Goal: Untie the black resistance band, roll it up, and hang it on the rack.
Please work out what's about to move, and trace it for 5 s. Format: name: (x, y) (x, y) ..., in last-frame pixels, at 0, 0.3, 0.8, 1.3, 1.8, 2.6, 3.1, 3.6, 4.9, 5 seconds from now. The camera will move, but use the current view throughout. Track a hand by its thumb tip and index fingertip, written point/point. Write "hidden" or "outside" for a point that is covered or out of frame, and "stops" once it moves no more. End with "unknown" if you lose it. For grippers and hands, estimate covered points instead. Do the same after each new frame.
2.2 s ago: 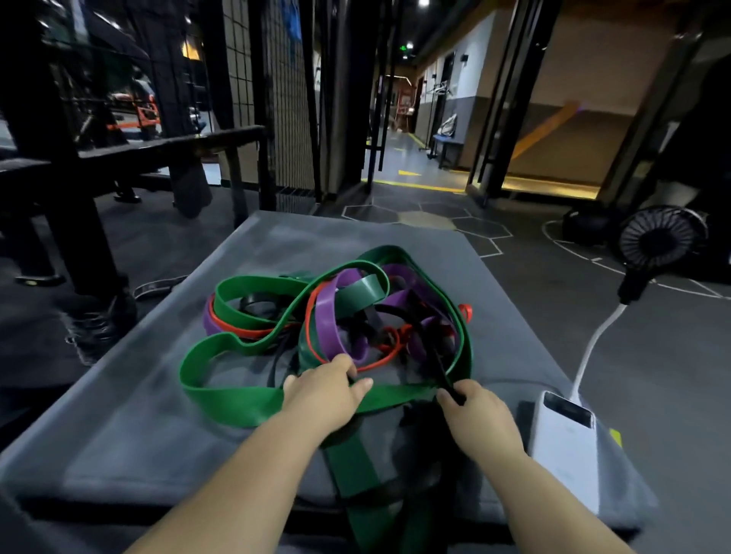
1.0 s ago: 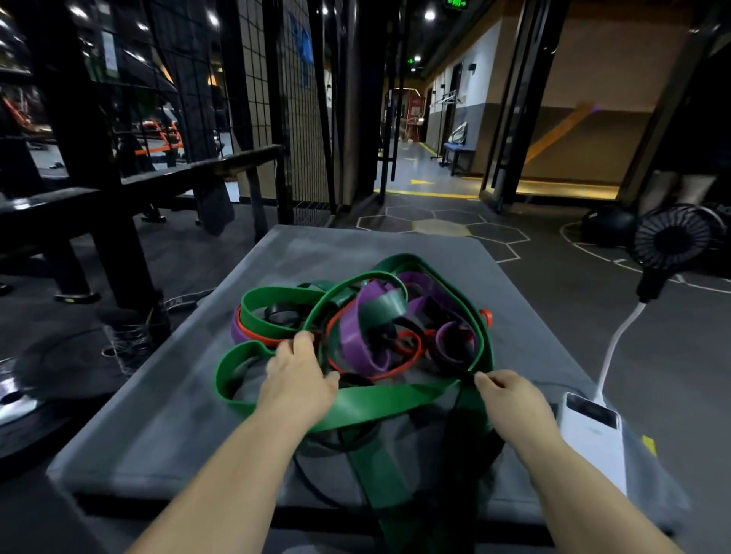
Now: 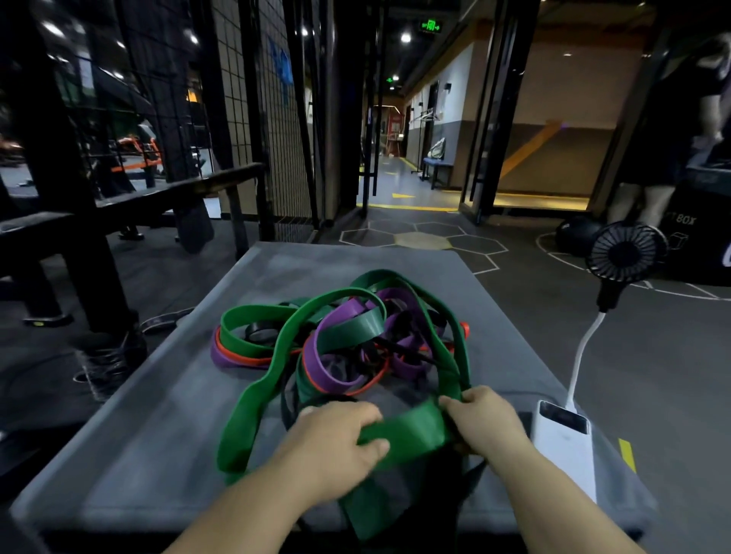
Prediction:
black resistance band: (457, 440) (410, 368) (348, 366) (326, 348) (357, 368) (346, 206) (343, 99) (393, 110) (385, 99) (385, 95)
tangle of green, purple and red bands: (348, 360) (338, 351) (329, 343) (332, 333) (343, 334) (369, 298) stops
left hand: (390, 436)/(382, 419) (330, 406)/(323, 371) (318, 352)/(293, 339) (342, 362)/(340, 356) (346, 351)/(326, 326) (356, 153)/(353, 191) outside/(365, 2) (405, 215)/(391, 214) (404, 37)/(412, 33) (405, 30)/(406, 23)
right hand: (429, 398)/(449, 419) (402, 370)/(421, 380) (347, 354)/(363, 342) (334, 334)/(359, 346) (411, 316)/(409, 323) (347, 211)/(365, 197) (318, 101)/(318, 125) outside/(404, 5) (340, 115)/(364, 116) (344, 110)/(350, 120)

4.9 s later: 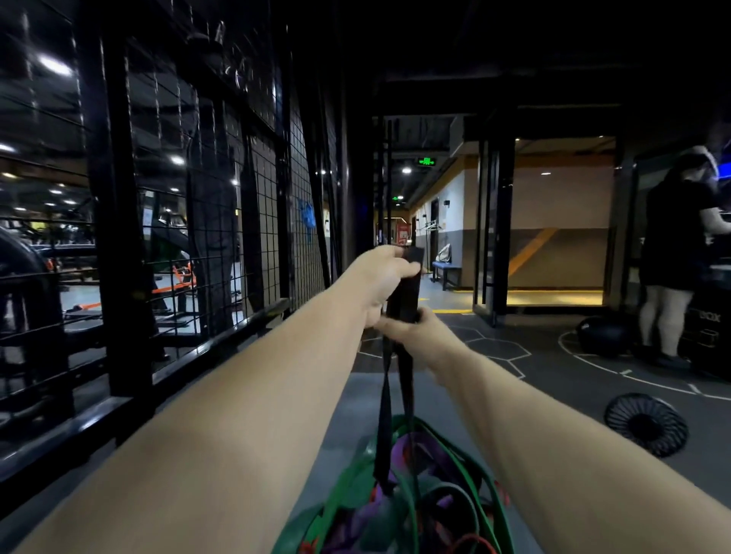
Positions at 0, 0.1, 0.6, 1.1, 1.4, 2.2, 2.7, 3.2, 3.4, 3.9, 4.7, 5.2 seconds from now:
black resistance band: (402, 306) (403, 305) (423, 286) (478, 270) (450, 286) (437, 386) (474, 359) (507, 292) (503, 312) (493, 419) (488, 523) outside
tangle of green, purple and red bands: (400, 497) (400, 497) (400, 497) (400, 497) (384, 464) (401, 516) (425, 525) (395, 415) (394, 426) outside outside outside
left hand: (414, 267)/(420, 263) (414, 265)/(415, 262) (434, 382)/(402, 373) (392, 350)/(390, 358) (366, 240)/(373, 252) (425, 356)/(427, 348) (457, 479)/(414, 443) (415, 305)/(404, 297) (400, 344)/(402, 330) (339, 530)/(348, 505) outside outside
right hand: (366, 320)/(385, 311) (369, 315)/(374, 316) (413, 256)/(417, 267) (491, 225)/(503, 232) (457, 280)/(484, 275) (413, 389)/(416, 385) (471, 339)/(467, 344) (506, 263)/(505, 271) (498, 288)/(498, 299) (475, 403)/(486, 411) (465, 542)/(492, 506) outside/(451, 537)

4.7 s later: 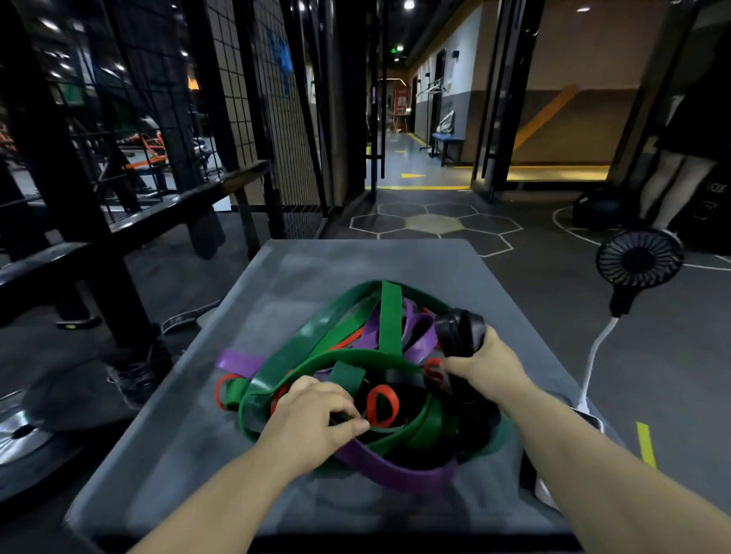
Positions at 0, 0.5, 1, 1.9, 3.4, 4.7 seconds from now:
black resistance band: (460, 348) (426, 371) (432, 349) (464, 231) (488, 203) (412, 294)
tangle of green, purple and red bands: (360, 383) (353, 391) (351, 378) (368, 311) (372, 308) (369, 373)
left hand: (370, 424)/(360, 420) (364, 425)/(376, 424) (396, 399)/(391, 379) (337, 222)/(337, 207) (391, 187)/(390, 182) (330, 441)/(322, 425)
right hand: (438, 362)/(466, 336) (406, 404)/(425, 359) (424, 360)/(442, 362) (432, 214)/(459, 226) (473, 165)/(484, 190) (396, 306)/(417, 304)

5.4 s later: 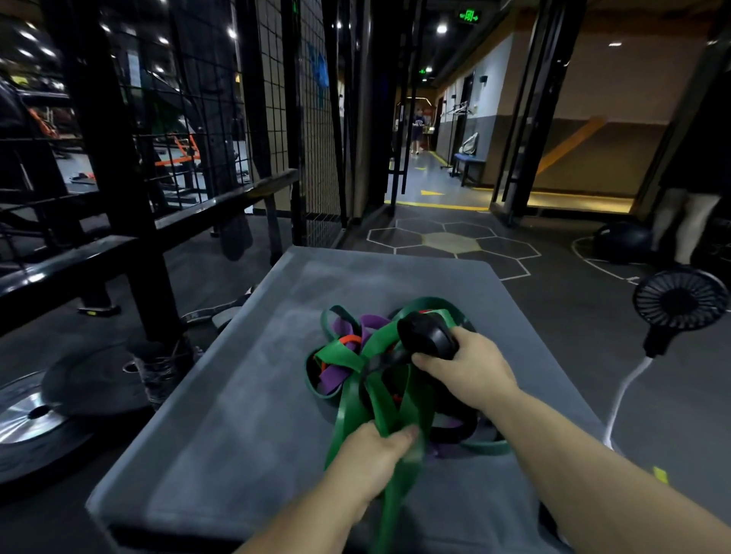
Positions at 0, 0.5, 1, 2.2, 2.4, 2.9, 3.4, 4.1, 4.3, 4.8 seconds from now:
black resistance band: (426, 340) (429, 288) (537, 119) (466, 348) (490, 357) (558, 367) (526, 386) (506, 386) (505, 384) (494, 387)
tangle of green, purple and red bands: (383, 388) (394, 388) (396, 208) (392, 384) (390, 385) (403, 394) (411, 391) (402, 396) (408, 394) (414, 406)
left hand: (421, 427)/(423, 434) (415, 441)/(421, 435) (367, 15)/outside (400, 376)/(372, 383) (391, 383)/(383, 380) (409, 375)/(402, 360) (430, 385)/(419, 369) (402, 356)/(378, 359) (402, 372)/(405, 349) (457, 410)/(434, 372)
right hand: (414, 355)/(435, 354) (417, 295)/(438, 297) (538, 73)/(550, 115) (446, 353)/(466, 362) (463, 359)/(489, 369) (522, 365)/(578, 357) (519, 372)/(547, 346) (503, 372)/(517, 360) (505, 374)/(521, 353) (487, 378)/(507, 352)

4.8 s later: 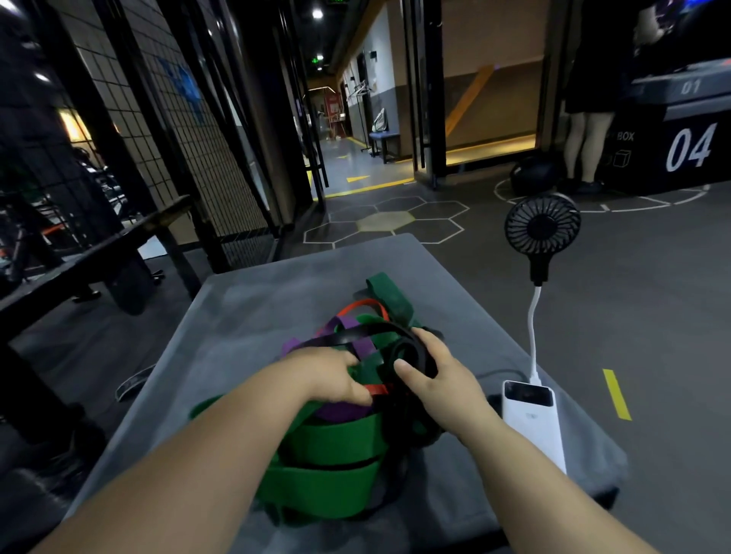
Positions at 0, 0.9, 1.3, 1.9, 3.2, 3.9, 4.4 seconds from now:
black resistance band: (408, 363) (411, 339) (426, 365) (389, 388) (373, 277) (374, 383) (375, 403)
tangle of green, purple and red bands: (337, 411) (300, 345) (305, 403) (312, 417) (279, 334) (266, 386) (264, 374)
left hand: (377, 400)/(354, 367) (261, 267)/(273, 247) (307, 389)/(306, 369) (305, 434)/(293, 427) (263, 266)/(250, 253) (271, 358)/(238, 358) (348, 398)/(318, 370)
right hand: (396, 358)/(413, 324) (410, 306)/(410, 301) (412, 343)/(426, 325) (375, 370)/(390, 358) (318, 224)/(323, 232) (345, 362)/(358, 351) (367, 382)/(378, 353)

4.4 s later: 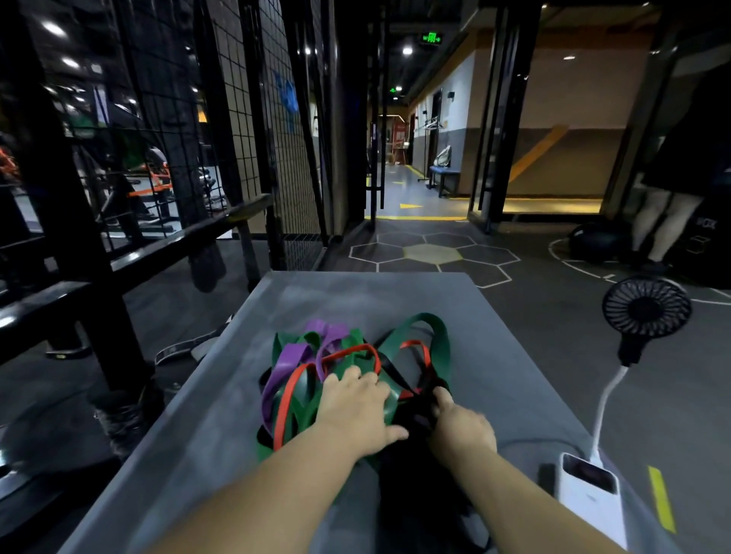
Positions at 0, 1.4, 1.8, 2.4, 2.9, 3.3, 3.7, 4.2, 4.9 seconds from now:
black resistance band: (425, 440) (460, 447) (465, 429) (493, 363) (468, 411) (400, 447) (385, 433) (381, 414) (447, 349)
tangle of green, purple and red bands: (331, 383) (337, 385) (337, 382) (306, 357) (276, 408) (251, 403) (247, 405) (238, 404) (271, 378)
left hand: (408, 429)/(380, 392) (428, 456)/(410, 402) (408, 415)/(407, 408) (308, 281)/(305, 281) (262, 359)/(238, 336) (355, 407)/(340, 370) (312, 409)/(312, 389) (286, 378)/(288, 367) (302, 279)/(295, 255)
right hand: (422, 416)/(435, 390) (445, 409)/(459, 392) (460, 394)/(471, 388) (507, 337)/(514, 333) (462, 380)/(459, 363) (400, 430)/(386, 410) (355, 482)/(384, 416) (365, 433)/(382, 412) (445, 306)/(441, 312)

